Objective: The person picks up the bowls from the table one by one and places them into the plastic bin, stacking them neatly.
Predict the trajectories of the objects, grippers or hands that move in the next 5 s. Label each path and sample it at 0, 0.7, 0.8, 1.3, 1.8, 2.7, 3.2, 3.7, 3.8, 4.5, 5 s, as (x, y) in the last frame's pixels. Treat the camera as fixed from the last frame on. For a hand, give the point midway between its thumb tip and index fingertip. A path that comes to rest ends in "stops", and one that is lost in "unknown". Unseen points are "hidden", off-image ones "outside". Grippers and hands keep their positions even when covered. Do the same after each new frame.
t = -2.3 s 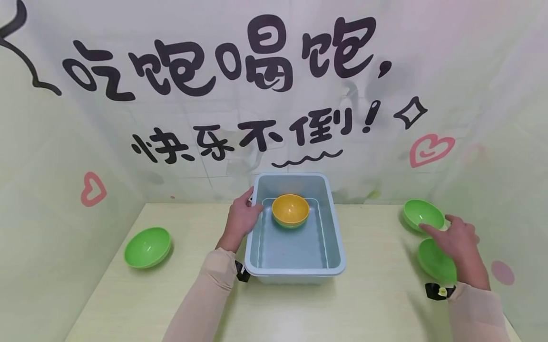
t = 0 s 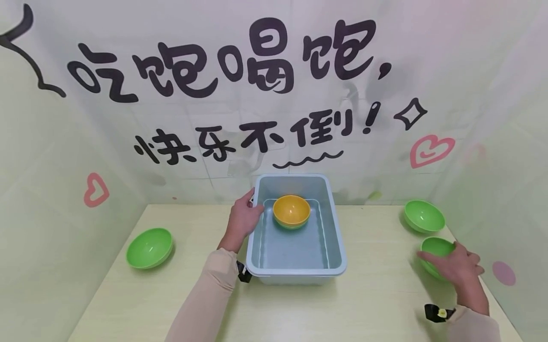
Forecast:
green plastic bowl: (440, 257) (441, 240) (440, 237) (428, 221) (410, 204) (380, 186) (356, 181) (331, 178) (327, 177) (307, 175) (295, 184)
right hand: (432, 247) (433, 232) (433, 228) (420, 215) (401, 196) (371, 180) (348, 177) (324, 174) (320, 174) (294, 178) (286, 181)

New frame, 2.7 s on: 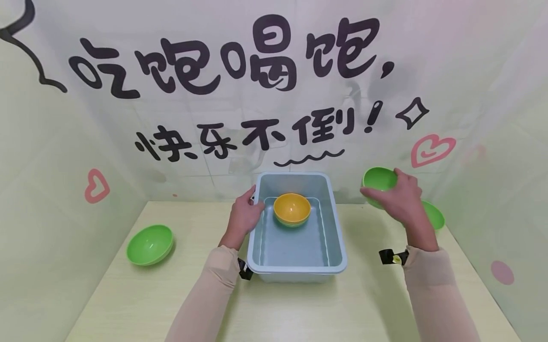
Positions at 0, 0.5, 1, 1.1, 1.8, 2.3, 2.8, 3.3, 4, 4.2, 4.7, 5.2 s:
green plastic bowl: (382, 185) (358, 180) (333, 177) (329, 176) (308, 174) (296, 182) (293, 187) (292, 193) (291, 201) (292, 200) (292, 201) (293, 206)
right hand: (372, 179) (349, 176) (325, 173) (321, 173) (295, 176) (288, 179) (285, 184) (285, 190) (283, 195) (283, 196) (284, 198) (288, 201)

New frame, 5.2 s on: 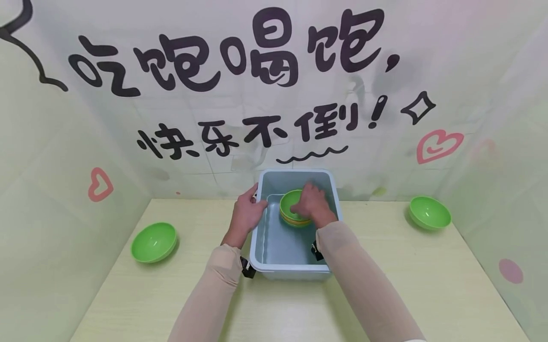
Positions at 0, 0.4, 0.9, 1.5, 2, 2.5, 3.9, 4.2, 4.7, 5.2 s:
right hand: (290, 199) (291, 200) (290, 190) (286, 176) (299, 165) (326, 161) (407, 181) (414, 191) (417, 202) (420, 210)

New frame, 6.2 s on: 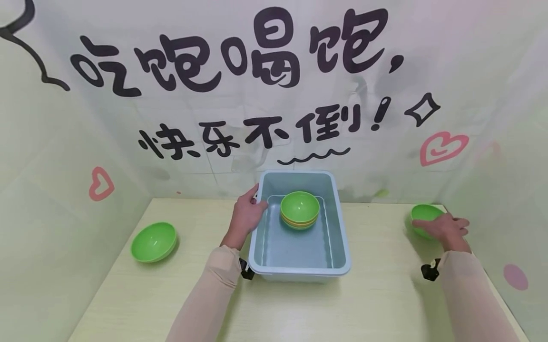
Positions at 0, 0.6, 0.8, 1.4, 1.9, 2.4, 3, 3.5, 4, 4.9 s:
green plastic bowl: (430, 220) (430, 221) (430, 221) (431, 222) (428, 212) (417, 200) (401, 181) (390, 174) (368, 169) (331, 167)
right hand: (424, 221) (422, 217) (422, 217) (424, 220) (419, 210) (408, 195) (393, 176) (382, 168) (360, 164) (324, 163)

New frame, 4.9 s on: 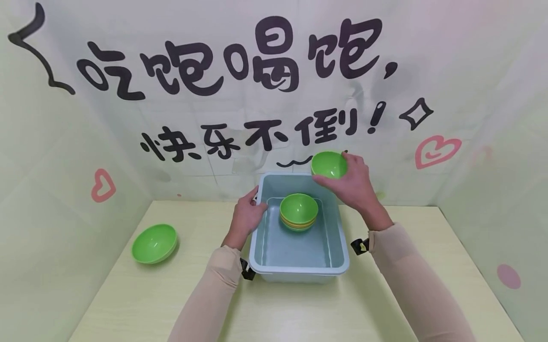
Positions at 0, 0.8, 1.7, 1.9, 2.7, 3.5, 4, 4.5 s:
green plastic bowl: (330, 168) (308, 168) (301, 183) (301, 184) (299, 196) (297, 202) stops
right hand: (322, 164) (300, 164) (293, 179) (294, 180) (291, 193) (289, 200) stops

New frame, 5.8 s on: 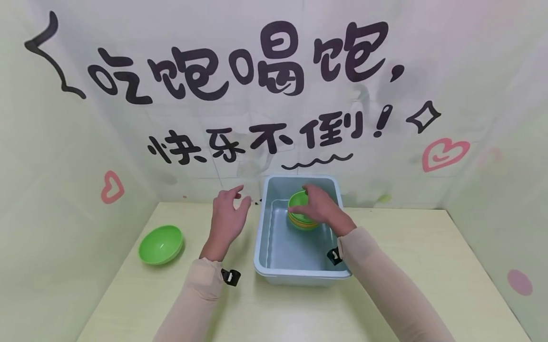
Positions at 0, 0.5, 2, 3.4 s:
left hand: (238, 191) (205, 191) (174, 222) (161, 231)
right hand: (289, 197) (298, 189) (331, 206) (332, 205)

